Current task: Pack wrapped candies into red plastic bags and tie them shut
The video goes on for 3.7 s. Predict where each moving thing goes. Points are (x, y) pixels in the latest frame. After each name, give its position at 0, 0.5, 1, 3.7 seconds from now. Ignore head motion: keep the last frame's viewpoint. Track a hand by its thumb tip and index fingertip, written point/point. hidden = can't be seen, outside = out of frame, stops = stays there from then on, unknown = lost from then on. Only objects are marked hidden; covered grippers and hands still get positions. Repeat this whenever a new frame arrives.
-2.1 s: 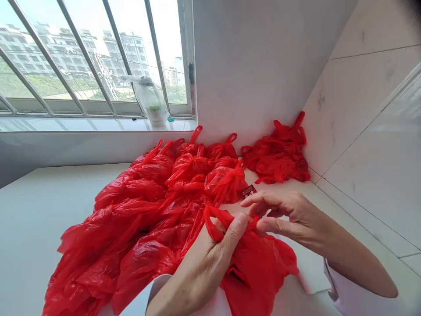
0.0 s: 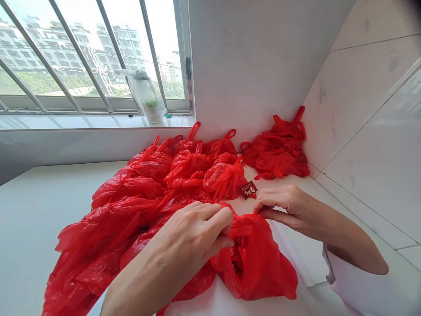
red plastic bag of candies: (255, 257) (252, 260) (260, 262) (165, 161)
knotted red plastic bag: (224, 178) (224, 178) (224, 178) (220, 193)
dark red wrapped candy: (249, 190) (249, 190) (247, 190) (240, 210)
left hand: (225, 237)/(217, 248) (185, 308)/outside (240, 275)/(258, 241) (154, 136)/(149, 140)
right hand: (260, 211)/(260, 223) (276, 219)/(279, 225) (251, 197)/(245, 183) (234, 199)/(225, 200)

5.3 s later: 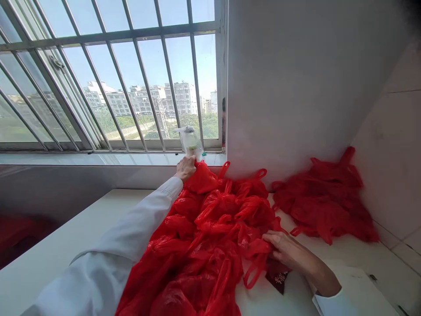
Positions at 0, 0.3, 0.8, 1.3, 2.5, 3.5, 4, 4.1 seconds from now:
red plastic bag of candies: hidden hidden (311, 208) (322, 216) outside outside outside outside
knotted red plastic bag: (253, 243) (256, 240) (269, 243) stops
right hand: (273, 253)/(259, 246) (273, 247)/(264, 248) (307, 209)/(297, 199) (330, 210)/(334, 209) outside outside outside outside

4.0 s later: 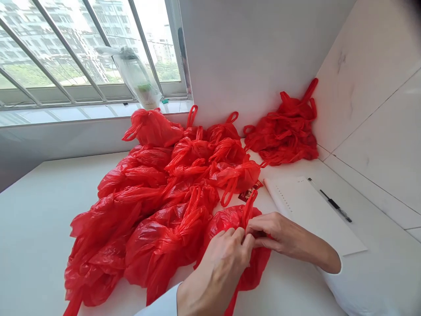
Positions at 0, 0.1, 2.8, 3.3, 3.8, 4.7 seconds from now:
red plastic bag of candies: (238, 244) (238, 245) (242, 243) (238, 234) (246, 241) (241, 256)
red and white wrapped candy: hidden hidden hidden hidden (226, 233) (237, 234)
right hand: (252, 242)/(261, 247) (253, 242)/(259, 248) (270, 231)/(249, 209) (260, 246)/(233, 214) (293, 246)/(264, 204) (251, 236)/(241, 234)

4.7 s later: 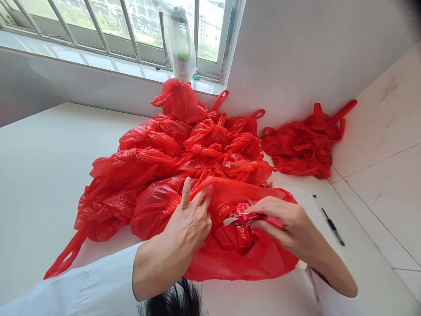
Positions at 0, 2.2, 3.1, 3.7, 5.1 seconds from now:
red plastic bag of candies: (240, 235) (240, 232) (233, 237) (244, 242) (227, 230)
dark red wrapped candy: hidden (277, 199) (277, 199) (277, 199) (246, 186)
red and white wrapped candy: (243, 215) (285, 189) (280, 192) (272, 194) hidden
left hand: (201, 225)/(206, 219) (218, 243)/(242, 239) (214, 248)/(237, 237) (203, 262)/(223, 242) (215, 225)/(219, 227)
right hand: (256, 220)/(246, 216) (286, 180)/(279, 176) (285, 191)/(278, 180) (281, 257)/(264, 239) (250, 195)/(248, 184)

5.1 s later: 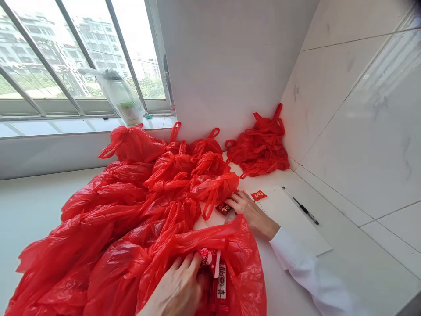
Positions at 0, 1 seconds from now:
red plastic bag of candies: (214, 268) (223, 279)
dark red wrapped candy: (224, 208) (218, 284)
left hand: (198, 268)/(205, 268) (201, 281)/(218, 261)
right hand: (228, 216)/(224, 206) (256, 277)/(238, 256)

